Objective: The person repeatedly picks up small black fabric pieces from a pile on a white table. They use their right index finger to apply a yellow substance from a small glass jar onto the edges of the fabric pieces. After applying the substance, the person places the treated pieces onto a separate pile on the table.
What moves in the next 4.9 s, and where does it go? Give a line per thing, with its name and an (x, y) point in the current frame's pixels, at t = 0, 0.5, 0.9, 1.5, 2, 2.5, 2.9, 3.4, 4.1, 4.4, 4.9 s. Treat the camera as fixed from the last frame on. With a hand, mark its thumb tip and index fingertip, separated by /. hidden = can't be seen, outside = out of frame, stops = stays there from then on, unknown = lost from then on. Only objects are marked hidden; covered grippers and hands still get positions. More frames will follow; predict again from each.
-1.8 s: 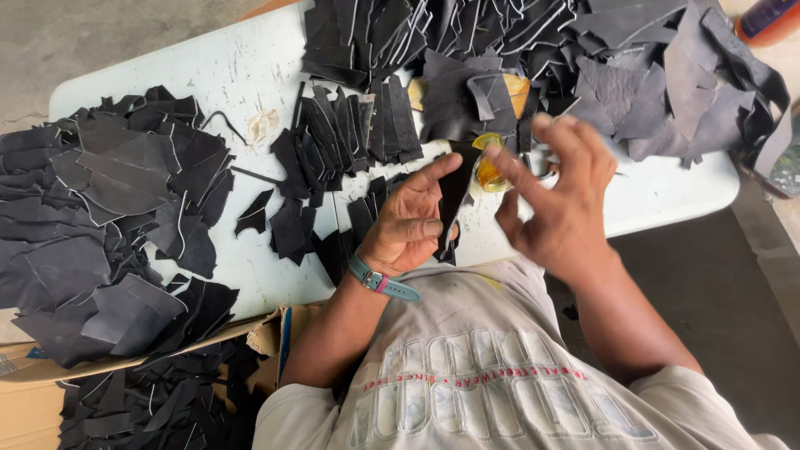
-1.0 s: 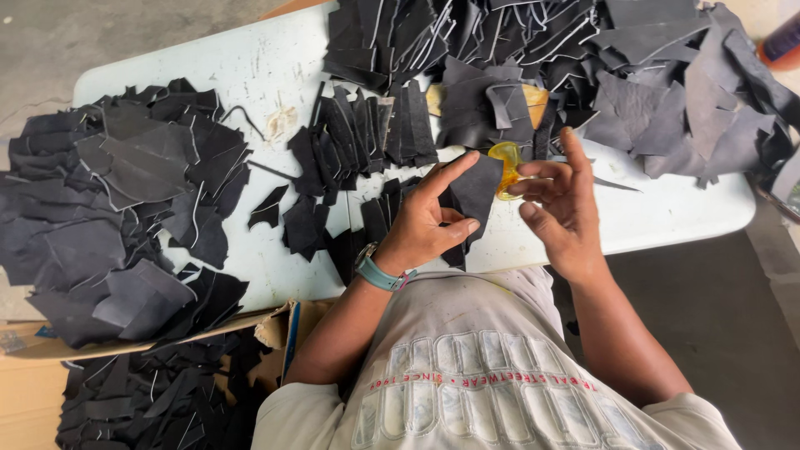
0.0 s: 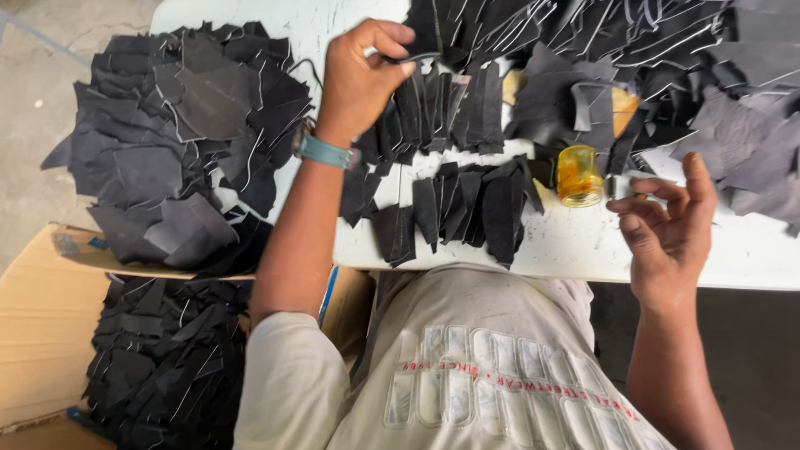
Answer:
short black fabric strip: hidden hidden hidden hidden (527, 123) (576, 152) (551, 147) (543, 165) (551, 178) (556, 188) (547, 181)
long black fabric strip: hidden hidden hidden (712, 130) (747, 127) (710, 209) (733, 193) stops
left hand: (411, 67)/(401, 55) (375, 121)/(368, 110) (425, 121)/(424, 99) (548, 164)/(540, 158) (531, 124)/(523, 128) (565, 165)/(565, 153) (543, 159)/(548, 140) (538, 173)/(550, 151) (543, 183)/(559, 158) (545, 193)/(565, 166) (540, 182)/(550, 167)
right hand: (624, 219)/(687, 167) (665, 197)/(748, 153) (651, 187)/(713, 117) (694, 147)/(742, 104) (783, 127)/outside (698, 195)/(733, 151) (640, 226)/(631, 196) (603, 231)/(588, 194) (600, 252)/(604, 192) (600, 227)/(607, 165) (589, 255)/(574, 221)

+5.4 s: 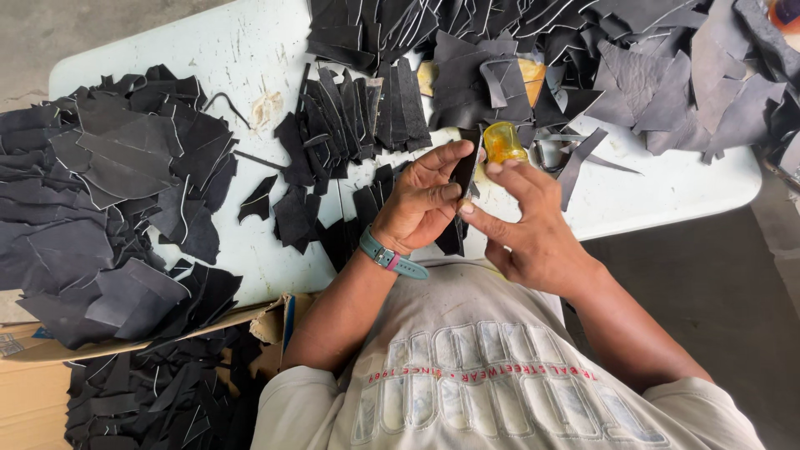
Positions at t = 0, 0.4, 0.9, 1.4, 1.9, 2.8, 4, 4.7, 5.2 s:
short black fabric strip: (465, 166) (462, 169) (467, 170) (380, 108) (343, 77) hidden hidden hidden hidden
long black fabric strip: (576, 162) (576, 162) (576, 162) (576, 162) (561, 178) (531, 155) (466, 128) (465, 165) (486, 193)
left hand: (457, 190)/(469, 147) (454, 195)/(466, 148) (460, 200)/(472, 154) (375, 115)/(353, 78) (343, 87)/(335, 79) (294, 143)/(312, 137) (459, 157)/(467, 112) (464, 159)/(467, 126) (471, 196)/(486, 143)
right hand: (496, 233)/(459, 213) (507, 234)/(474, 220) (519, 209)/(485, 183) (555, 198)/(570, 147) (550, 210)/(587, 139) (587, 161)/(627, 114) (522, 215)/(512, 166) (527, 224)/(510, 187) (522, 224)/(512, 145)

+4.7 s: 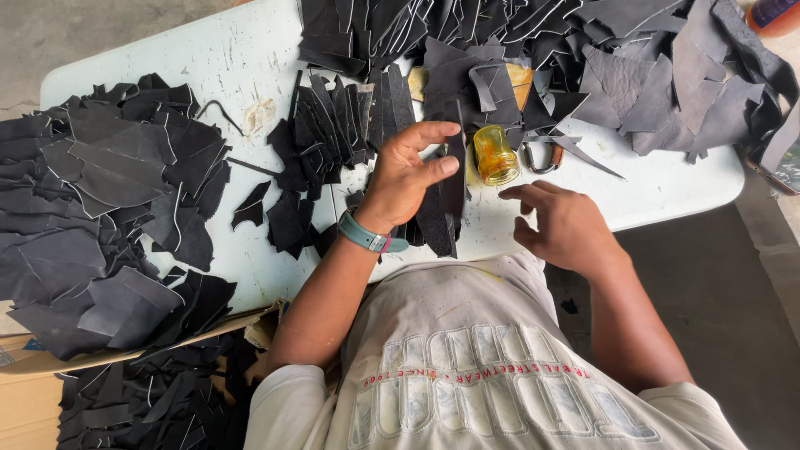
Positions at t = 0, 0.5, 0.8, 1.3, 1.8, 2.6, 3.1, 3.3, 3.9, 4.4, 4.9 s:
long black fabric strip: (454, 169) (468, 196) (466, 195) (467, 193) (469, 192) (463, 179) (452, 167) (460, 164) (465, 163) (467, 169) (428, 143)
left hand: (455, 163)/(458, 131) (462, 200)/(476, 147) (458, 197)/(471, 146) (459, 196)/(471, 147) (459, 196)/(470, 146) (450, 188)/(458, 153) (444, 188)/(446, 155) (446, 198)/(454, 153) (455, 202)/(464, 147) (457, 209)/(467, 151) (440, 146)/(433, 127)
right hand: (518, 226)/(501, 190) (513, 226)/(501, 149) (520, 220)/(495, 172) (514, 219)/(495, 185) (513, 211)/(489, 187) (505, 226)/(478, 204) (518, 218)/(504, 179) (515, 239)/(493, 190) (500, 251)/(471, 221) (510, 215)/(477, 187) (516, 244)/(497, 219)

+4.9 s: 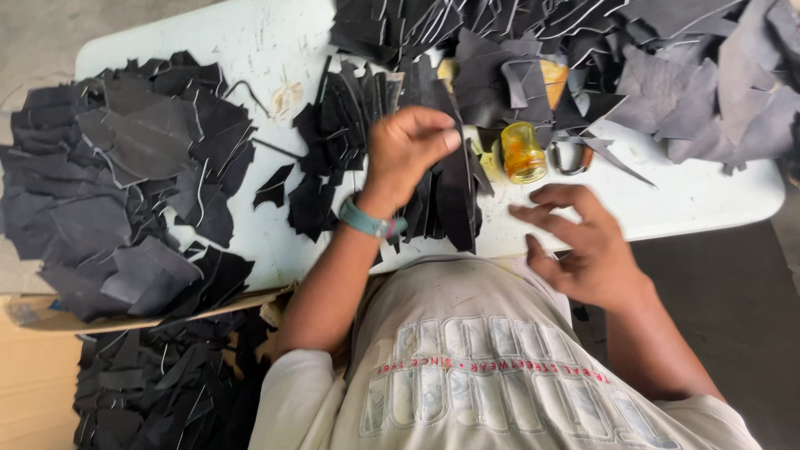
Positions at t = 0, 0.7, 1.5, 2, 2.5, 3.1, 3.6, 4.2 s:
long black fabric strip: (448, 135) (441, 207) hidden hidden hidden hidden hidden hidden
tapered black fabric strip: hidden hidden (553, 134) (469, 141) (471, 161) (483, 192) (475, 197) (458, 184)
left hand: (458, 139)/(452, 119) (431, 212)/(436, 207) (504, 119)/(503, 96) (470, 139)/(468, 126) (471, 148)/(477, 110) (482, 176)/(495, 138) (479, 177)/(494, 141) (456, 166)/(460, 136)
right hand: (532, 241)/(514, 214) (575, 151)/(593, 93) (602, 121)/(654, 53) (542, 219)/(529, 171) (538, 216)/(524, 174) (532, 212)/(529, 130) (532, 211)/(521, 156) (543, 220)/(527, 171)

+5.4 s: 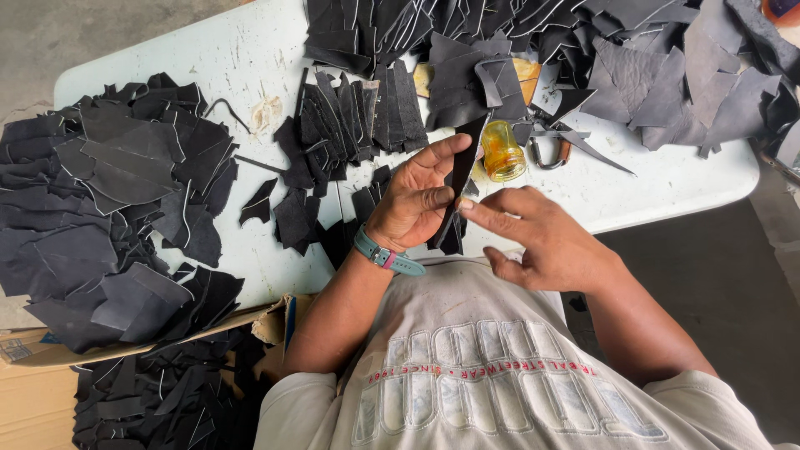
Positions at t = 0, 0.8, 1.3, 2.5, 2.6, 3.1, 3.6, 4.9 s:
tapered black fabric strip: (460, 175) (459, 168) (439, 147) (428, 209) (428, 209) hidden hidden hidden
narrow dark fabric strip: (488, 82) (488, 82) (488, 82) (506, 89) (513, 95) (500, 159) (469, 131) (491, 163)
left hand: (450, 193)/(468, 142) (449, 193)/(462, 123) (434, 153)/(434, 105) (279, 172)/(290, 152) (287, 153)/(289, 128) (483, 162)/(478, 140) (467, 169)/(479, 124) (477, 190)/(462, 184)
right hand: (492, 248)/(464, 195) (492, 250)/(458, 235) (501, 232)/(479, 208) (518, 98)/(538, 10) (524, 103)/(554, 18) (517, 161)/(528, 77) (527, 211)/(510, 170) (515, 138)/(558, 71)

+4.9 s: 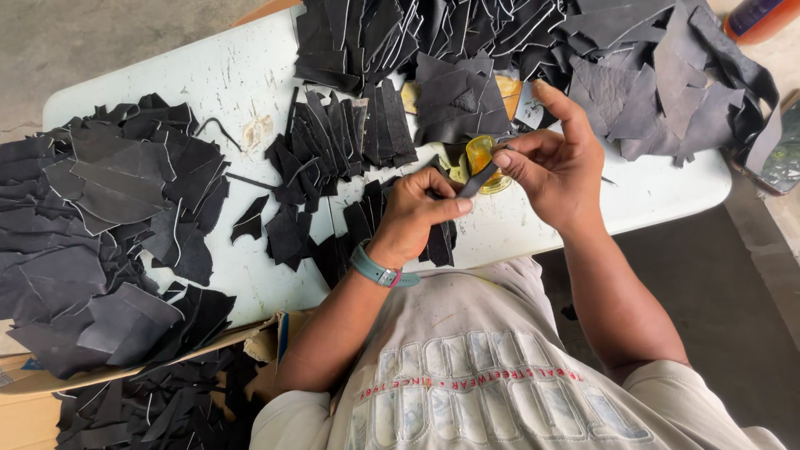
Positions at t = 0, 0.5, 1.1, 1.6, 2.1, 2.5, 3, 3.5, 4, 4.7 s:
narrow dark fabric strip: (479, 180) (477, 186) (463, 199) (460, 201) (453, 200) (446, 191) (446, 178) (449, 190) stops
left hand: (467, 205)/(452, 200) (465, 203)/(460, 192) (454, 225)/(466, 156) (444, 228)/(463, 162) (440, 225)/(458, 160) (432, 209)/(440, 165) (436, 203)/(444, 162) (435, 197)/(438, 166) (439, 199)/(450, 164) (439, 196)/(452, 159)
right hand: (501, 155)/(541, 93) (499, 143)/(528, 82) (545, 216)/(504, 163) (505, 201)/(489, 141) (489, 238)/(478, 194) (509, 225)/(501, 186) (509, 233)/(495, 192) (509, 253)/(481, 193) (488, 247)/(470, 185) (477, 248)/(448, 218)

